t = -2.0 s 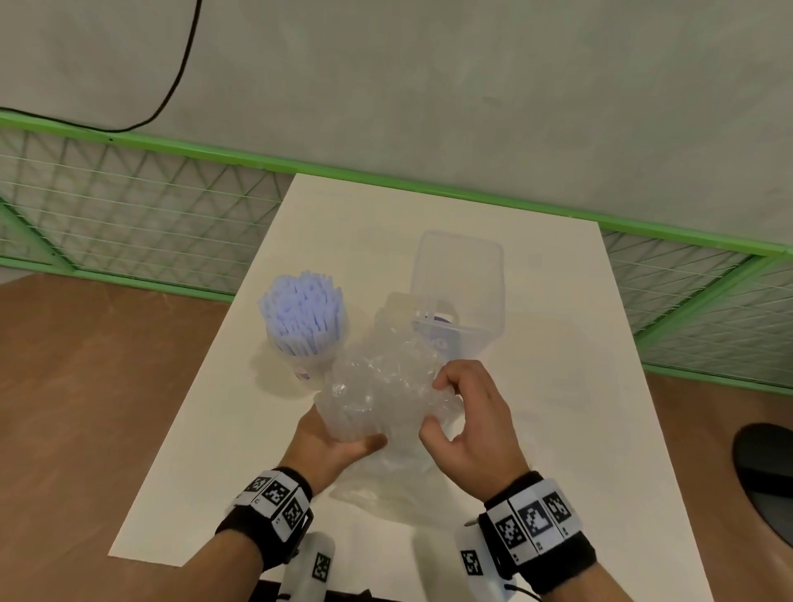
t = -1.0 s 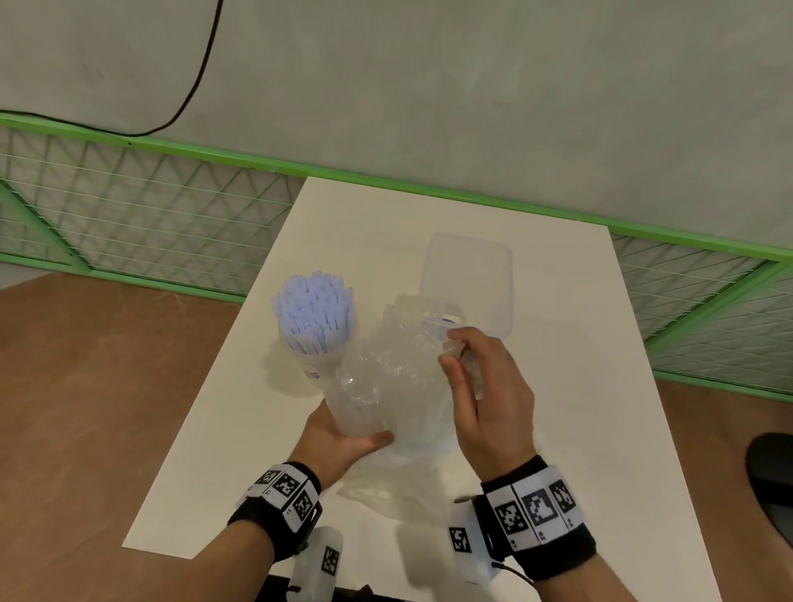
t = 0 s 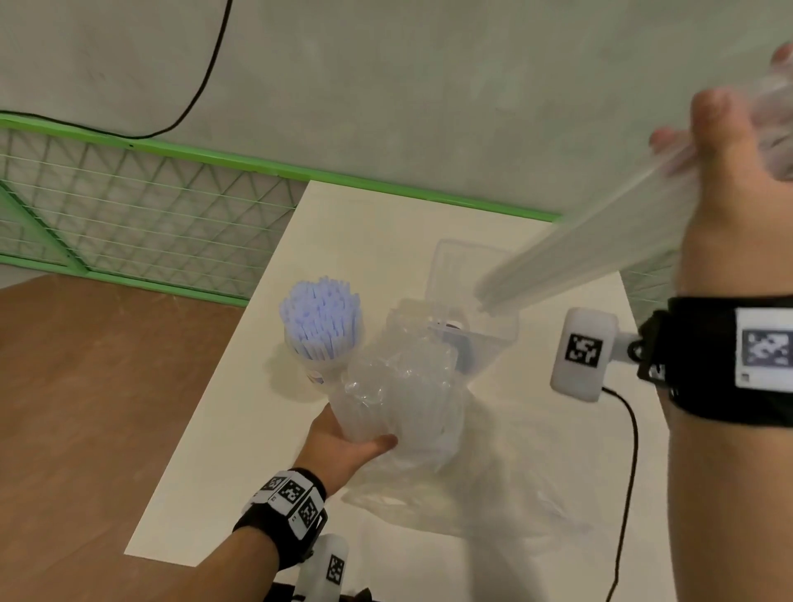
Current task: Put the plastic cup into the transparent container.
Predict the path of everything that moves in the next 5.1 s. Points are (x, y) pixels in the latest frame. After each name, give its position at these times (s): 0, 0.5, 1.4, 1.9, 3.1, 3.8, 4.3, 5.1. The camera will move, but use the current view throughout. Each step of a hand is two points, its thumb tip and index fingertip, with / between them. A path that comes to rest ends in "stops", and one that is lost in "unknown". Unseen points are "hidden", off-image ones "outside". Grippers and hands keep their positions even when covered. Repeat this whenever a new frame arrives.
small bundle of clear straws: (626, 223) (493, 290) hidden hidden hidden hidden hidden hidden
small bundle of clear straws: hidden hidden hidden (455, 387) (446, 388) (472, 358) (545, 226) (461, 290)
right hand: (719, 90)/(751, 74) (492, 242)/(498, 231) (447, 396)/(445, 363) (440, 395)/(442, 374) (441, 377)/(438, 372) (463, 309)/(478, 291) (584, 131)/(607, 119) (456, 251)/(455, 232)

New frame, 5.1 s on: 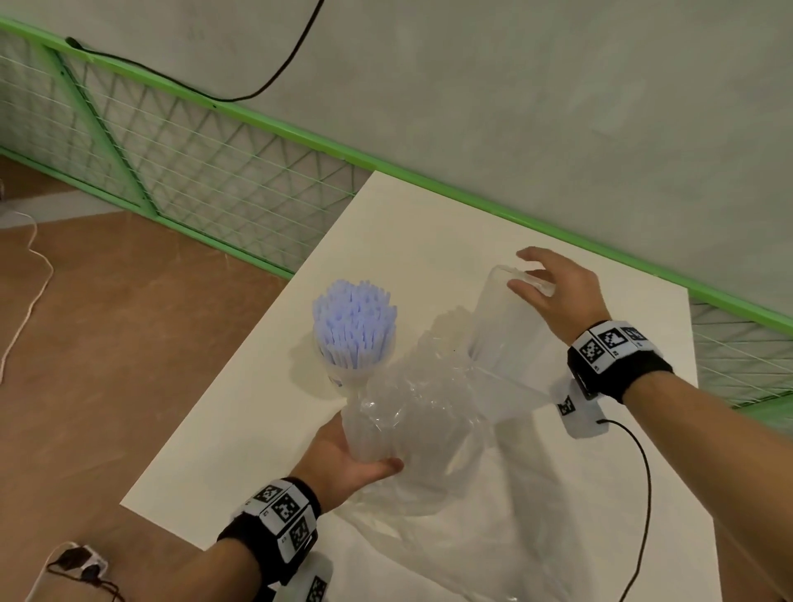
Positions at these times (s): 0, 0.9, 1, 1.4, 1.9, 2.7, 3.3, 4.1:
small bundle of clear straws: hidden hidden hidden hidden hidden hidden (465, 428) (505, 410)
right hand: (512, 281)/(516, 261) (500, 331)/(505, 271) (495, 322)/(504, 274) (488, 320)/(499, 276) (486, 427)/(469, 355) (460, 436)/(465, 401) (459, 417)/(458, 389) (526, 347)/(534, 327)

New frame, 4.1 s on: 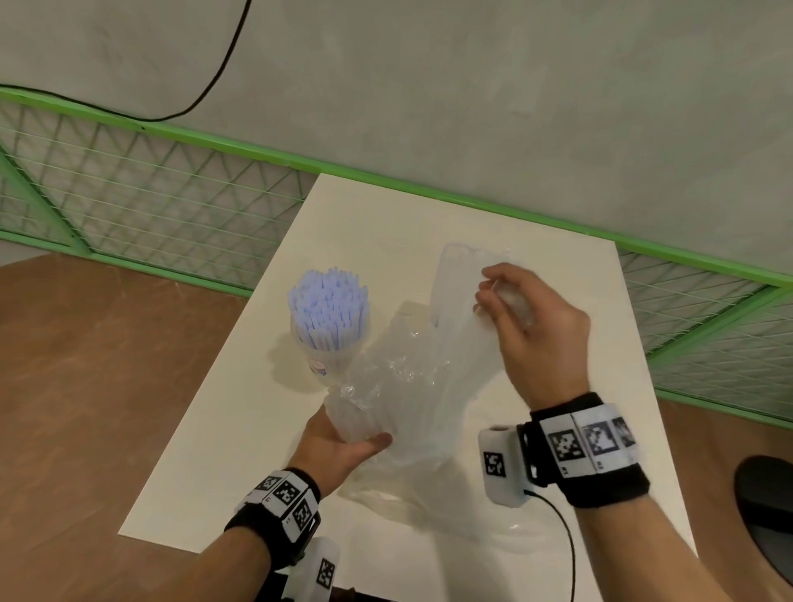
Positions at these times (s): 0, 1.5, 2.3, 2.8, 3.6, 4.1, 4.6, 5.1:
small bundle of clear straws: (477, 348) (463, 292) hidden hidden hidden hidden hidden hidden
small bundle of clear straws: hidden hidden hidden hidden (444, 378) (456, 363) (604, 202) (465, 293)
right hand: (486, 291)/(489, 272) (454, 267)/(456, 244) (461, 298)/(457, 222) (440, 380)/(419, 324) (433, 370)/(431, 356) (447, 328)/(455, 313) (691, 80)/(689, 63) (458, 255)/(463, 247)

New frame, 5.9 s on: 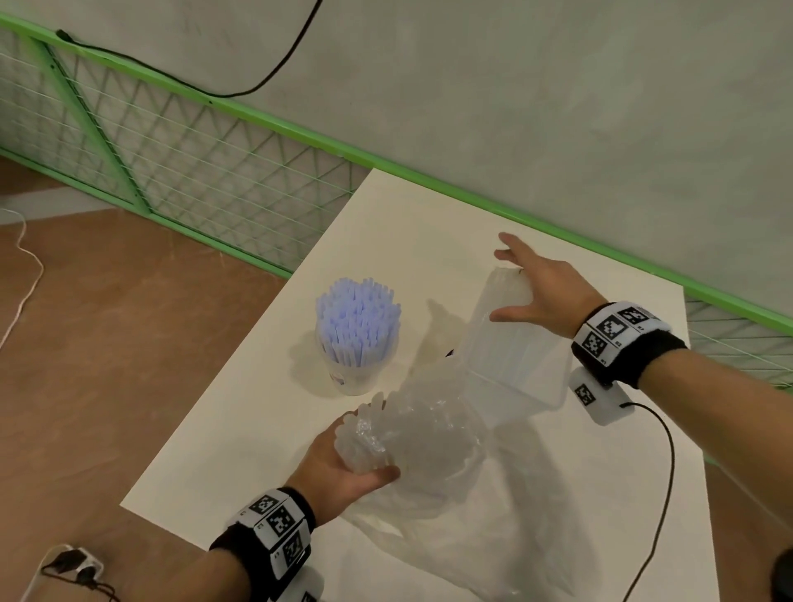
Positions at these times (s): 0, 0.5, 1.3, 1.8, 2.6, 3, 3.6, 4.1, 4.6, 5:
large bunch of clear straws: (406, 431) (406, 432) (408, 431) (407, 429) (402, 432) (398, 437) (396, 449) (388, 430) (397, 428) (395, 430)
left hand: (401, 471)/(386, 421) (401, 470)/(385, 425) (401, 469)/(385, 422) (400, 469)/(383, 423) (398, 472)/(384, 429) (396, 481)/(382, 430) (397, 523)/(388, 390) (403, 497)/(388, 386) (410, 492)/(387, 381) (411, 498)/(390, 386)
right hand: (489, 315)/(499, 239) (496, 323)/(495, 256) (506, 322)/(514, 263) (506, 293)/(508, 262) (533, 319)/(517, 266) (458, 508)/(487, 371) (386, 516)/(408, 385) (370, 483)/(399, 360) (414, 487)/(448, 416) (426, 469)/(435, 436)

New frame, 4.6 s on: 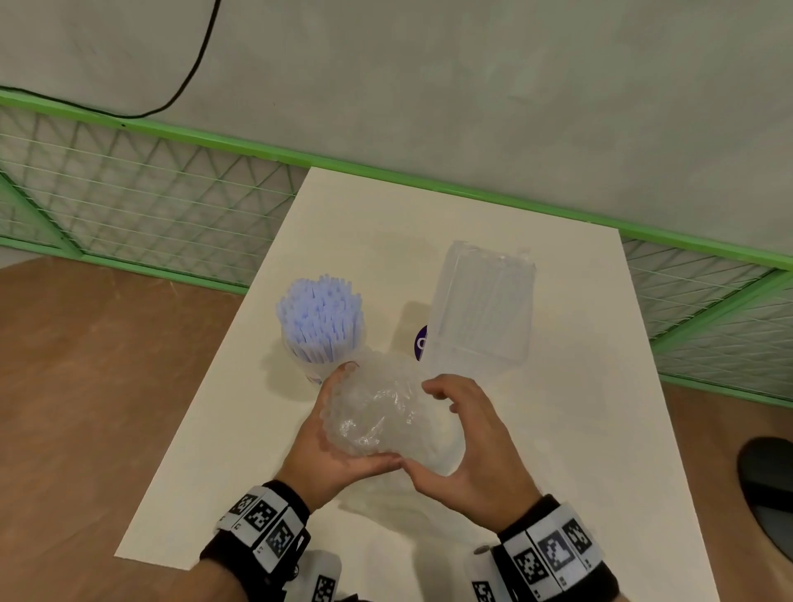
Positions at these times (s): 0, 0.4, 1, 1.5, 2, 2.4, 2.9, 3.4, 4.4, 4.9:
small bundle of clear straws: hidden hidden (447, 426) (467, 409) (632, 250) hidden hidden hidden hidden hidden
small bundle of clear straws: hidden hidden hidden hidden hidden hidden hidden hidden (427, 380) (450, 364)
right hand: (404, 460)/(423, 387) (413, 441)/(414, 408) (434, 413)/(431, 409) (461, 367)/(475, 358) (696, 153)/(715, 152) (486, 286)/(482, 253) (437, 350)/(405, 297) (408, 391)/(389, 357) (405, 371)/(405, 365) (421, 322)/(436, 300)

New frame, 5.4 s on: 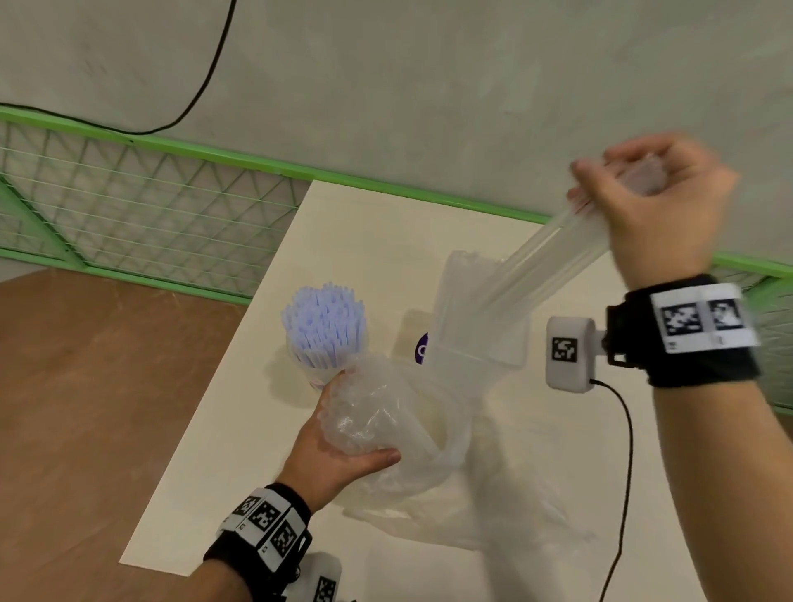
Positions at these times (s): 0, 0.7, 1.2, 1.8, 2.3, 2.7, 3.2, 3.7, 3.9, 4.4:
small bundle of clear straws: hidden hidden hidden (411, 382) (415, 373) (461, 332) (499, 233) (515, 267) (497, 297) hidden
right hand: (575, 157)/(602, 156) (444, 300)/(430, 266) (394, 393)/(359, 358) (391, 389)/(367, 357) (391, 369)/(384, 354) (453, 279)/(462, 251) (508, 155)/(521, 127) (502, 214)/(510, 194) (487, 266)/(490, 253) (459, 312)/(464, 262)

